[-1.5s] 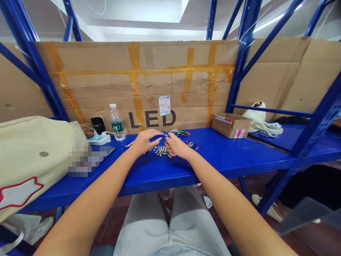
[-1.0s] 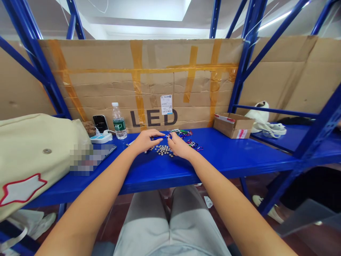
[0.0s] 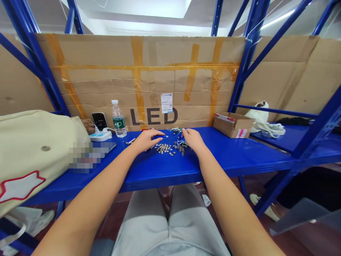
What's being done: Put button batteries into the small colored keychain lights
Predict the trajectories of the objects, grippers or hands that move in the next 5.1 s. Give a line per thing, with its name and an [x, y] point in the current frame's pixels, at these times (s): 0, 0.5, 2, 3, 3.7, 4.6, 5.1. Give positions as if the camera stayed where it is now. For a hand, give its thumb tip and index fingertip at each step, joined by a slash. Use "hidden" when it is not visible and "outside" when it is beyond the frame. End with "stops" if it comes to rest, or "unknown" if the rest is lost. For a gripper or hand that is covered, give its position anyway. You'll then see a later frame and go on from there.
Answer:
left hand: [162, 138]/[166, 135] [167, 139]/[170, 136] [162, 147]/[162, 149] [153, 146]/[156, 145] [143, 139]/[146, 137] [136, 140]/[135, 140] unknown
right hand: [183, 130]/[182, 137] [171, 131]/[174, 140] [162, 138]/[165, 144] [169, 136]/[171, 139] [170, 140]/[169, 141] [181, 144]/[179, 143] [182, 143]/[179, 143]

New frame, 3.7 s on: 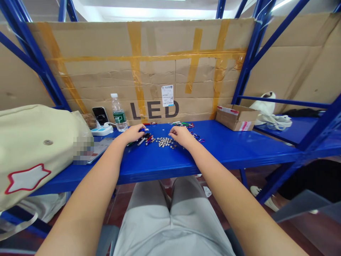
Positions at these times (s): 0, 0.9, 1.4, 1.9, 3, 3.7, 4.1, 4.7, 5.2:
red keychain light: [147, 124] [147, 124] [147, 124] [149, 123] [170, 131] [167, 127] [164, 128] [170, 125] [162, 126]
left hand: [144, 132]/[146, 131] [136, 134]/[136, 134] unknown
right hand: [171, 134]/[170, 134] [182, 137]/[180, 137] [183, 136]/[180, 136] [183, 128]/[182, 129] [174, 120]/[170, 122] [170, 125]/[170, 129] [168, 131]/[170, 130] [173, 122]/[171, 129] [189, 126]/[190, 129]

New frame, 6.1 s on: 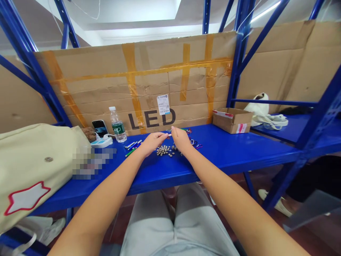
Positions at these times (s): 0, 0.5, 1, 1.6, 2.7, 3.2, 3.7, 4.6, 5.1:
red keychain light: [169, 135] [168, 136] [161, 134] [159, 138] [161, 137] [163, 136] hidden hidden hidden
left hand: [169, 134]/[169, 140] [169, 137]/[169, 141] [166, 135]/[164, 137] [162, 136]/[159, 140] [163, 134]/[161, 140] [164, 137]/[163, 141] [157, 150]/[158, 150] [146, 141]/[147, 140] [138, 143]/[137, 144]
right hand: [172, 127]/[171, 137] [168, 130]/[169, 139] [164, 128]/[165, 137] [160, 132]/[162, 139] [162, 131]/[163, 138] [164, 131]/[164, 138] [173, 133]/[175, 141] [185, 139]/[188, 146] [184, 136]/[180, 135]

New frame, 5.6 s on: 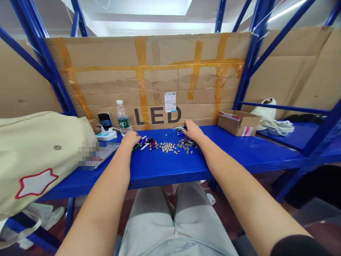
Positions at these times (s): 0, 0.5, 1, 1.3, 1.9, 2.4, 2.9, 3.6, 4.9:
left hand: [140, 137]/[139, 139] [165, 133]/[165, 126] [169, 129]/[167, 130] [168, 129]/[169, 127] [168, 135]/[170, 131] [165, 129]/[167, 129] [167, 130]/[168, 131] [169, 133]/[169, 134] [168, 128]/[168, 130]
right hand: [185, 130]/[184, 127] [172, 127]/[175, 130] [166, 131]/[167, 134] [168, 130]/[167, 135] [172, 128]/[173, 133] [172, 128]/[174, 135] [171, 129]/[173, 135] [173, 128]/[173, 135] [169, 123]/[169, 133]

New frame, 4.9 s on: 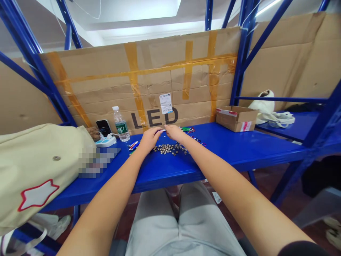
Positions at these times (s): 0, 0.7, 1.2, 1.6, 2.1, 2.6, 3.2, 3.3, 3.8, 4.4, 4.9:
purple keychain light: [163, 129] hidden hidden [160, 143] [159, 139] [160, 138] [165, 139] [166, 139] [162, 136] [162, 136] [166, 134]
left hand: [163, 130]/[164, 132] [164, 148]/[164, 148] [160, 146]/[164, 145] [157, 143]/[163, 144] [157, 142]/[162, 141] [160, 141]/[162, 139] [165, 141]/[166, 139] [166, 143]/[167, 141] [166, 141]/[162, 139] [165, 140]/[163, 136] [167, 133]/[168, 137]
right hand: [165, 125]/[165, 135] [163, 142]/[166, 145] [170, 145]/[172, 146] [171, 146]/[174, 146] [174, 147]/[177, 148] [162, 142]/[159, 137] [165, 142]/[165, 140] [165, 143]/[165, 138] [170, 135]/[163, 118] [168, 135]/[157, 127] [168, 130]/[164, 131]

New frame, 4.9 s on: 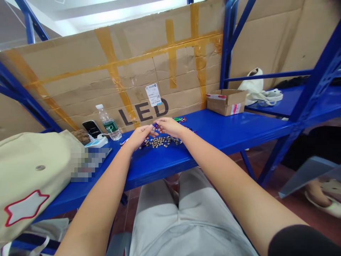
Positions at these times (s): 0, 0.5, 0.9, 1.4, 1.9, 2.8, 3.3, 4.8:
purple keychain light: [155, 127] [157, 128] [156, 126] [136, 124] hidden hidden hidden hidden
left hand: [154, 126]/[157, 130] [155, 126]/[158, 130] [158, 131]/[157, 124] [141, 122]/[141, 126] [135, 138]/[132, 137] [133, 138]/[132, 138] [137, 130]/[138, 131] [149, 127]/[148, 136]
right hand: [157, 123]/[153, 124] [156, 125]/[156, 125] [158, 121]/[156, 122] [157, 134]/[154, 135] [163, 126]/[160, 128] [177, 121]/[173, 120] [174, 125]/[174, 123] [150, 130]/[153, 129]

